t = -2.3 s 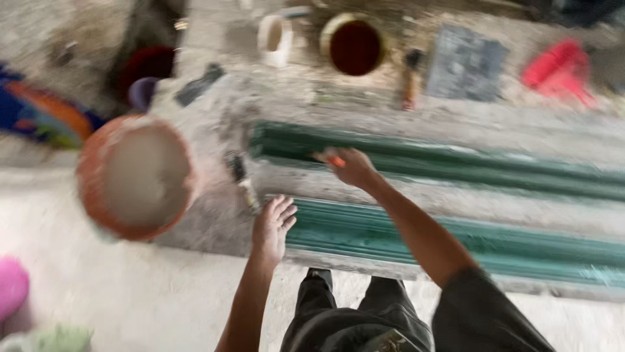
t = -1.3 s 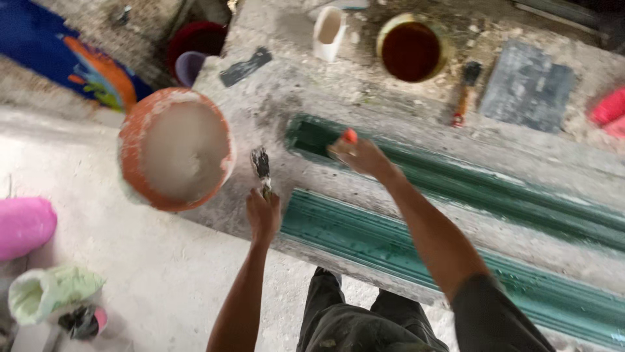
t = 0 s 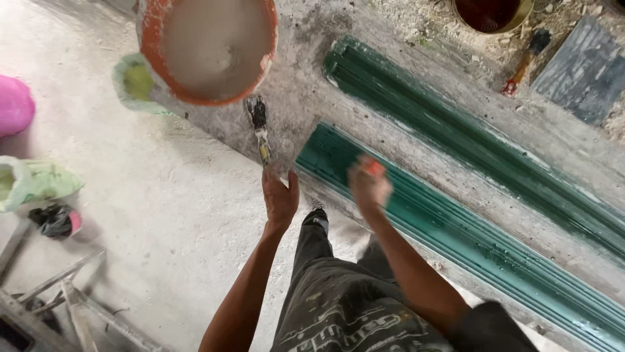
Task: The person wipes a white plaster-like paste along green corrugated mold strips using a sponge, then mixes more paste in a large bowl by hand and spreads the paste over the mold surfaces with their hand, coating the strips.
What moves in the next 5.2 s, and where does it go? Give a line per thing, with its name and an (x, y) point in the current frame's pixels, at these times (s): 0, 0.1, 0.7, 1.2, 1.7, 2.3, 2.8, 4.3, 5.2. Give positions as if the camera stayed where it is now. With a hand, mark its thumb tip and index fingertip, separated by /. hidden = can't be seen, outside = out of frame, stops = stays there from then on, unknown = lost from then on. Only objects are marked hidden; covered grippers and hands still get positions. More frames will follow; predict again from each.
wide paintbrush with orange-tipped handle: (368, 168) (333, 144) (447, 216) (529, 250) outside (549, 240) (417, 173) (559, 316) (390, 227)
left hand: (292, 171)/(281, 162) (291, 176)/(278, 166) (386, 253)/(370, 238) (456, 303)/(439, 282) (467, 327)/(450, 308) (427, 241)/(413, 227) (358, 205)/(348, 195) (434, 225)/(426, 213) (358, 199)/(354, 185)
right hand: (359, 161)/(359, 155) (326, 134)/(319, 133) (444, 209)/(449, 207) (529, 246)/(534, 245) outside (532, 237)/(536, 227) (407, 183)/(408, 172) (555, 321)/(562, 313) (378, 230)/(386, 222)

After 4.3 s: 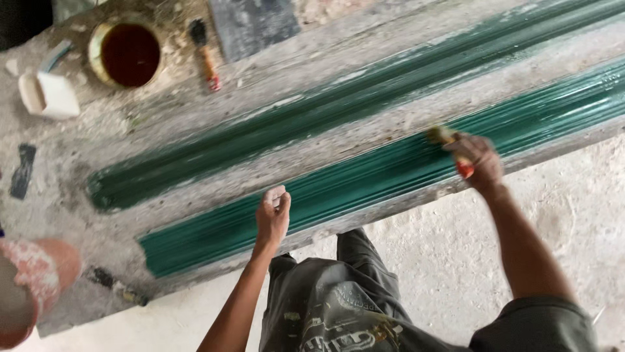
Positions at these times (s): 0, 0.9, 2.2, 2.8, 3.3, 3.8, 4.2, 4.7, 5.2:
wide paintbrush with orange-tipped handle: (452, 149) (269, 224) (525, 134) (283, 205) (154, 251) (353, 189) (530, 118) (398, 154) (577, 94)
left hand: (286, 193)/(282, 188) (224, 233)/(219, 223) (311, 190)/(304, 181) (199, 237)/(199, 226) (150, 278)/(148, 268) (230, 228)/(228, 219) (293, 191)/(289, 183) (363, 155)/(359, 148) (450, 161)/(442, 149)
right hand: (457, 155)/(449, 147) (263, 235)/(261, 225) (518, 138)/(524, 128) (277, 213)/(278, 203) (143, 259)/(147, 247) (352, 192)/(355, 187) (521, 121)/(527, 118) (398, 163)/(403, 168) (583, 96)/(576, 87)

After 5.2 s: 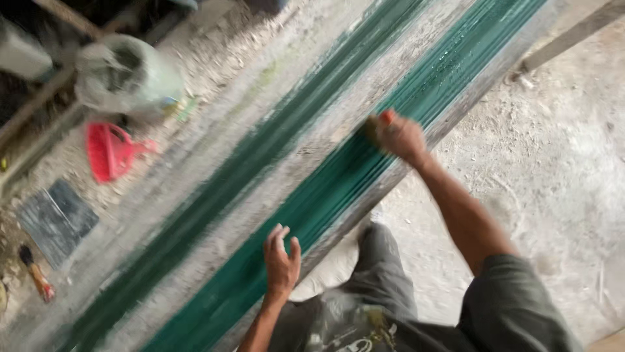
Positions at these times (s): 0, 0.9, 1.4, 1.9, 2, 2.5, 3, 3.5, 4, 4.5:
wide paintbrush with orange-tipped handle: (379, 127) (303, 214) (434, 80) outside outside (370, 127) outside outside (342, 138) (419, 74)
left hand: (295, 241)/(286, 231) (309, 250)/(285, 253) (363, 189)/(337, 191) (401, 152)/(369, 162) (402, 150)/(371, 159) (400, 153)/(377, 161) (417, 124)/(392, 131) (408, 114)/(384, 118) (354, 181)/(336, 185) (374, 149)/(356, 152)
right hand: (382, 128)/(377, 121) (308, 218)/(305, 208) (432, 83)/(433, 75) outside outside (389, 129)/(363, 123) outside outside (343, 148)/(340, 142) (431, 77)/(418, 68)

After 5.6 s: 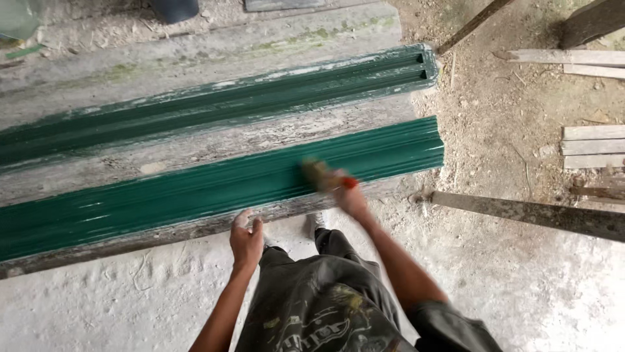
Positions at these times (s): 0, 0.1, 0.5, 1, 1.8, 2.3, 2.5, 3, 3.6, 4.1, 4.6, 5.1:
wide paintbrush with orange-tipped handle: (327, 177) (382, 165) (441, 146) (216, 187) (259, 186) (446, 155) (470, 87) (283, 92) (376, 72) (218, 84) (56, 105) outside
left hand: (259, 220)/(250, 213) (260, 215)/(248, 207) (258, 214)/(249, 205) (172, 235)/(163, 230) (175, 229)/(173, 221) (286, 170)/(279, 163) (294, 160)/(286, 151) (266, 158)/(256, 154) (262, 142)/(254, 137) (136, 165)/(135, 160) (3, 226)/(13, 222) outside
right hand: (336, 184)/(336, 175) (388, 169)/(389, 166) (433, 146)/(438, 146) (209, 198)/(211, 188) (256, 191)/(262, 185) (446, 155)/(451, 159) (466, 93)/(463, 90) (293, 100)/(279, 95) (382, 76)/(374, 73) (221, 88)/(218, 84) (60, 115)/(68, 105) outside

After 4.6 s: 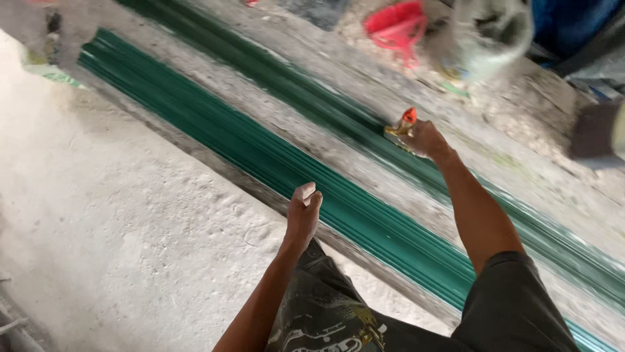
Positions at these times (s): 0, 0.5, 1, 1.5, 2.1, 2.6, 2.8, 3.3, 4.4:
wide paintbrush with orange-tipped handle: (401, 128) (283, 59) outside (270, 62) (284, 94) (126, 8) (169, 55) (317, 161) (343, 165)
left hand: (318, 193)/(311, 185) (225, 121)/(225, 117) (134, 95)/(140, 96) (158, 80)/(164, 82) (182, 93)/(189, 93) (139, 84)/(145, 85) (149, 84)/(155, 82) (244, 115)/(250, 111) (277, 142)/(279, 133)
right hand: (399, 138)/(404, 133) (279, 67)/(284, 66) outside (272, 71)/(266, 61) (279, 99)/(276, 94) (124, 9)/outside (168, 66)/(164, 49) (318, 173)/(312, 158) (350, 162)/(348, 168)

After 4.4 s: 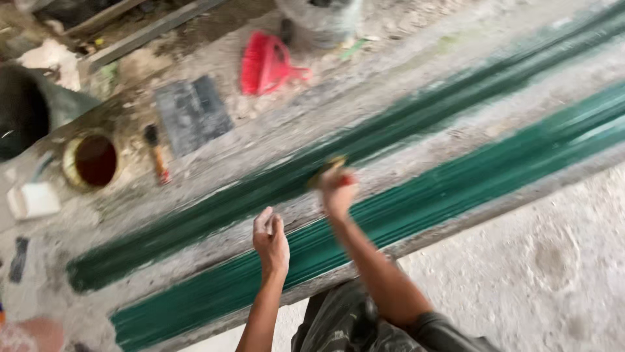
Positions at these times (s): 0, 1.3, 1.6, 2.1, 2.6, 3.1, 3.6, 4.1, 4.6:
wide paintbrush with orange-tipped handle: (332, 174) (576, 58) outside (409, 108) (493, 95) outside outside outside (414, 98)
left hand: (276, 218)/(270, 210) (435, 144)/(423, 140) (447, 140)/(431, 135) (412, 174)/(396, 171) (441, 146)/(427, 144) (565, 96)/(542, 95) (588, 85)/(559, 86) (552, 108)/(524, 112) (447, 178)/(431, 178)
right hand: (333, 166)/(337, 171) (590, 57)/(582, 53) outside (409, 121)/(396, 121) (501, 108)/(488, 100) outside outside outside/(623, 7) (416, 103)/(403, 99)

